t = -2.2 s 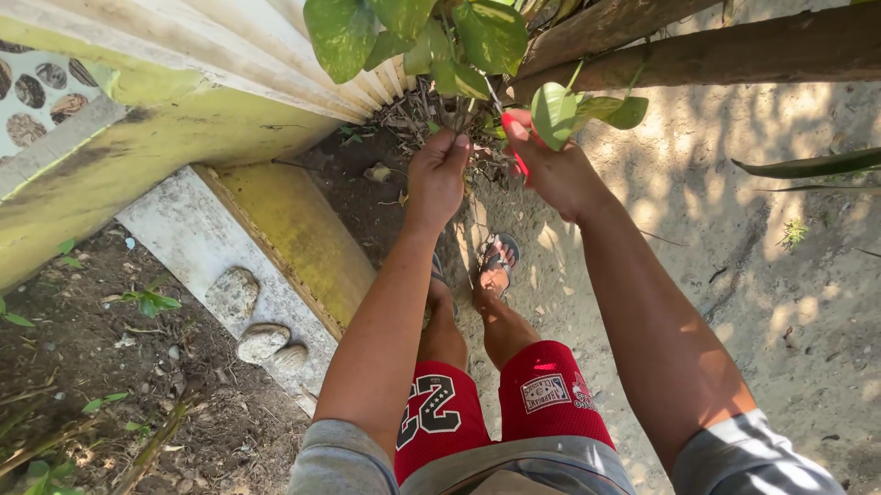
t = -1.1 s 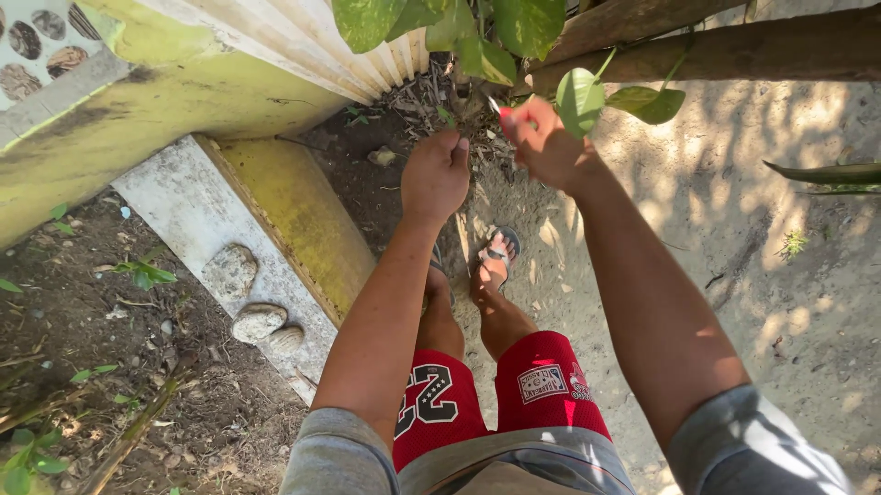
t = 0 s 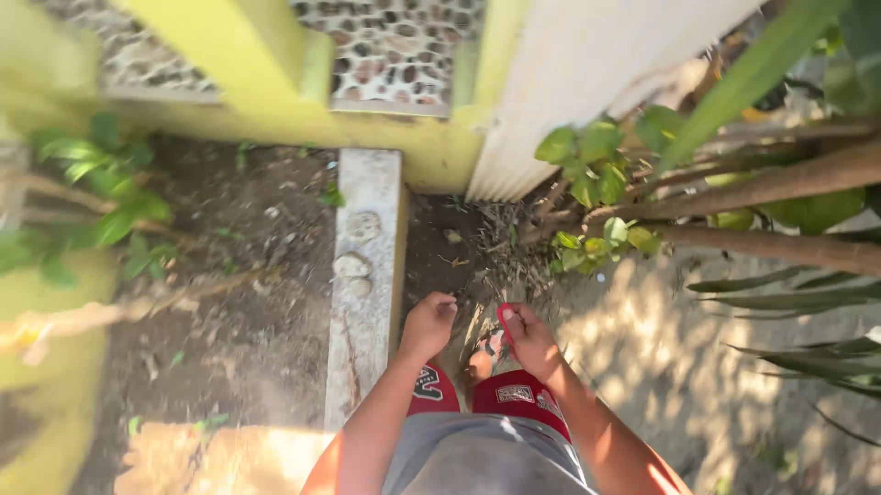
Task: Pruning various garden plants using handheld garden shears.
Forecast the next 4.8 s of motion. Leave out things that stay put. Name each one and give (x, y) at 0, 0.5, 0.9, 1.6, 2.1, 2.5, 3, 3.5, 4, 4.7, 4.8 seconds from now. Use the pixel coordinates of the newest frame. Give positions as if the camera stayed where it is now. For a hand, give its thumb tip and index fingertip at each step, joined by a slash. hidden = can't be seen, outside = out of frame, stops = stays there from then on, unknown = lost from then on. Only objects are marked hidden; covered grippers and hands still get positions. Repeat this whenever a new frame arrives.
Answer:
red-handled garden shears: (505, 320) (356, 333) (155, 392) outside (44, 347) (65, 348) (104, 337) (133, 352) (260, 383) outside outside
left hand: (454, 305)/(452, 301) (279, 391)/(285, 384) outside outside (9, 352)/(29, 343) outside (110, 349)/(93, 352) outside/(18, 354) (253, 434)/(266, 437) outside outside
right hand: (508, 311)/(500, 311) (346, 330)/(349, 323) (134, 376)/(141, 371) outside (29, 333)/(43, 333) (52, 338)/(65, 334) (93, 330)/(103, 323) (123, 350)/(135, 336) (253, 377)/(255, 371) outside outside

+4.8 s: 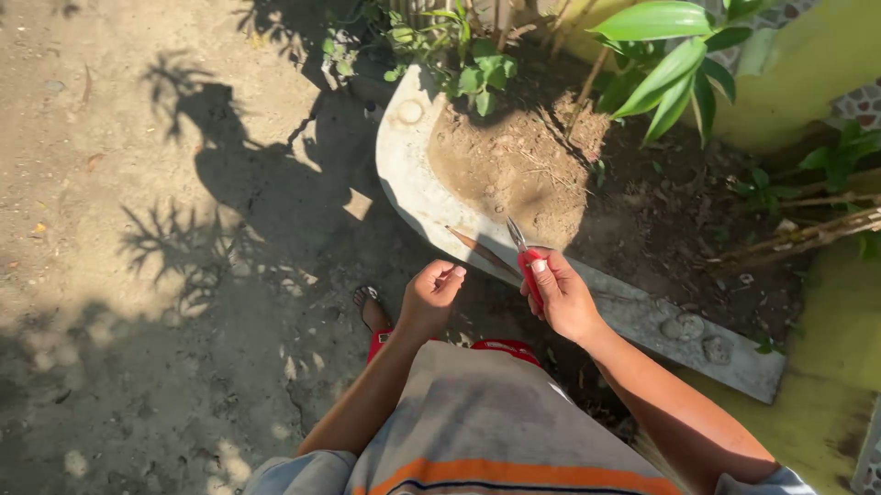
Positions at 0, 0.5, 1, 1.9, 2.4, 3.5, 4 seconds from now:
red-handled garden shears: (527, 264) (292, 141) outside outside outside outside outside
left hand: (463, 272)/(462, 277) (227, 158)/(233, 156) outside outside outside outside outside
right hand: (537, 263)/(522, 262) (287, 152)/(292, 135) outside outside outside outside outside

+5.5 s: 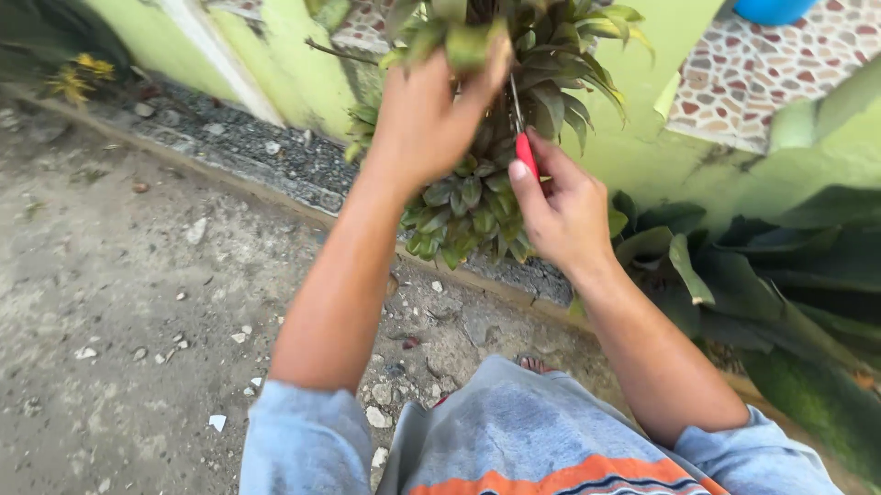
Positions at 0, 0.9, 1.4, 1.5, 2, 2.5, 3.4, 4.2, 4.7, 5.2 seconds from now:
red-handled garden shears: (522, 142) (620, 196) (618, 189) (614, 186) (554, 217) (485, 201) (399, 174) (418, 288) (446, 248) (430, 198)
left hand: (501, 68)/(486, 68) (588, 232)/(594, 201) (567, 174)/(549, 147) (544, 132)/(532, 119) (470, 177)/(477, 159) (387, 190)/(385, 186) (352, 160)/(348, 162) (394, 240)/(395, 232) (447, 191)/(423, 173) (410, 121)/(404, 123)
right hand: (517, 168)/(532, 136) (624, 208)/(619, 180) (625, 196)/(607, 172) (623, 196)/(604, 173) (567, 226)/(547, 211) (488, 214)/(486, 190) (395, 188)/(406, 167) (413, 264)/(416, 244) (432, 251)/(435, 252) (435, 199)/(438, 184)

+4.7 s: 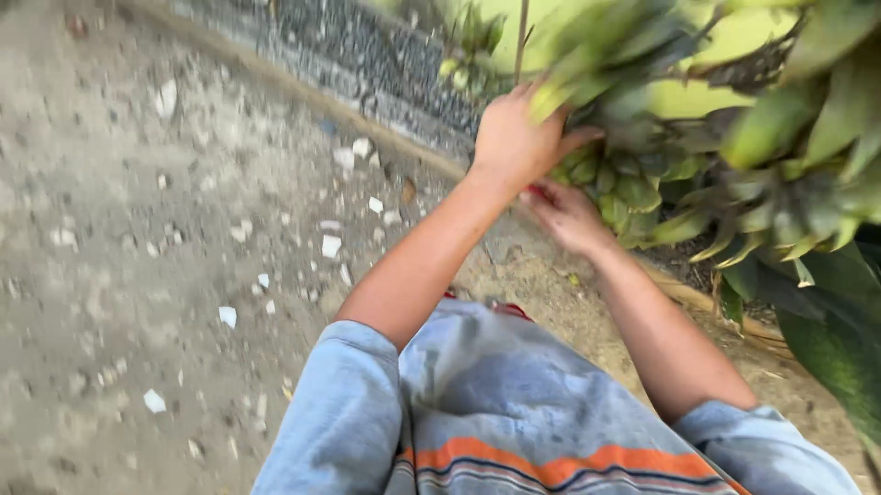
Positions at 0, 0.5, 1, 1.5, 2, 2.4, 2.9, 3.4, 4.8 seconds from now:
red-handled garden shears: (538, 193) (547, 132) (538, 116) (541, 103) (552, 193) (566, 183) (535, 185) (373, 150) outside
left hand: (595, 137)/(561, 103) (546, 6)/(528, 5) (525, 8)/(522, 12) (532, 53)/(519, 45) (505, 82)/(510, 64) (545, 135)/(542, 129) (463, 193)/(465, 190) (316, 183)/(319, 190) outside
right hand: (523, 196)/(518, 193) (558, 138)/(560, 113) (540, 116)/(537, 112) (532, 113)/(538, 101) (553, 169)/(567, 171) (571, 145)/(578, 173) (534, 159)/(539, 166) (376, 147)/(374, 138) outside

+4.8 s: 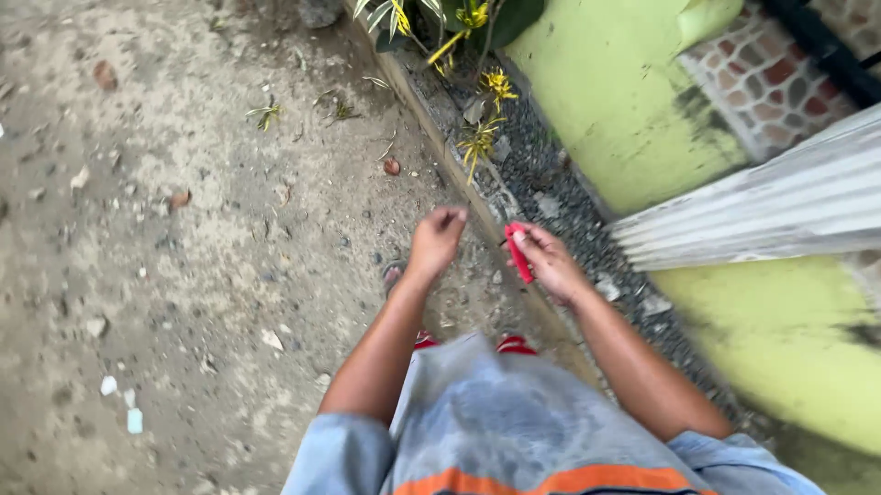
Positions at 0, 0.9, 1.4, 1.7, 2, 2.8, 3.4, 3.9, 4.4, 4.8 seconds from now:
red-handled garden shears: (515, 247) (496, 111) (493, 119) (495, 138) (494, 171) (497, 191) (478, 161) (294, 74) outside outside
small yellow-green croton sprig: (479, 140) (423, 168) (433, 179) (429, 203) (424, 170) (441, 221) (441, 221) (441, 221) (441, 221) hidden
left hand: (464, 214)/(463, 212) (456, 135)/(455, 130) (454, 131)/(456, 131) (450, 165)/(449, 164) (434, 190)/(435, 178) (480, 86)/(469, 92) (451, 107)/(452, 102) (272, 74)/(278, 83) outside outside
right hand: (518, 235)/(509, 227) (486, 119)/(490, 114) (486, 127)/(487, 121) (490, 145)/(493, 138) (490, 167)/(488, 165) (505, 181)/(495, 184) (482, 149)/(481, 149) (291, 64)/(297, 68) outside outside

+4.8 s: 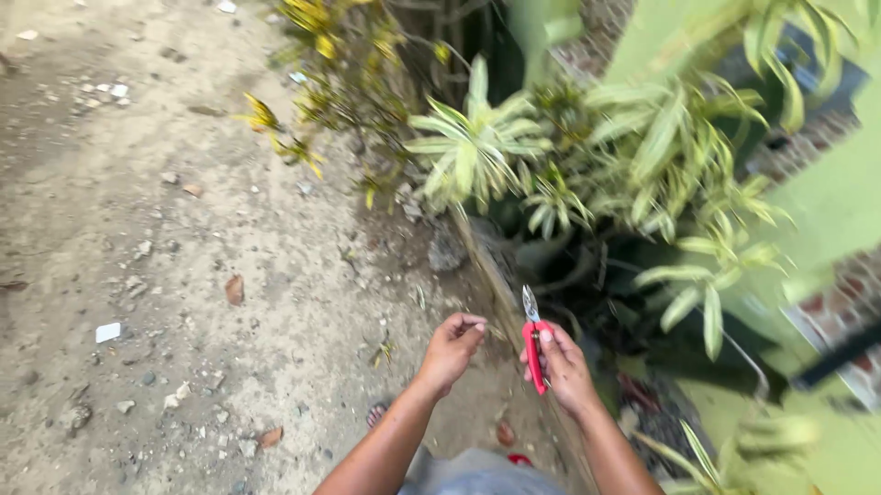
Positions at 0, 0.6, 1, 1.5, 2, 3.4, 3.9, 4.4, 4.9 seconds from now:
red-handled garden shears: (534, 344) (379, 229) (363, 199) (325, 179) (144, 119) outside outside outside outside
left hand: (481, 327)/(485, 324) (278, 153)/(279, 163) (293, 135)/(296, 142) (268, 188)/(271, 187) (67, 113)/(80, 114) outside outside outside outside
right hand: (547, 332)/(529, 328) (387, 217)/(380, 223) (370, 187)/(364, 194) (332, 166)/(324, 173) (138, 107)/(148, 114) outside outside outside outside

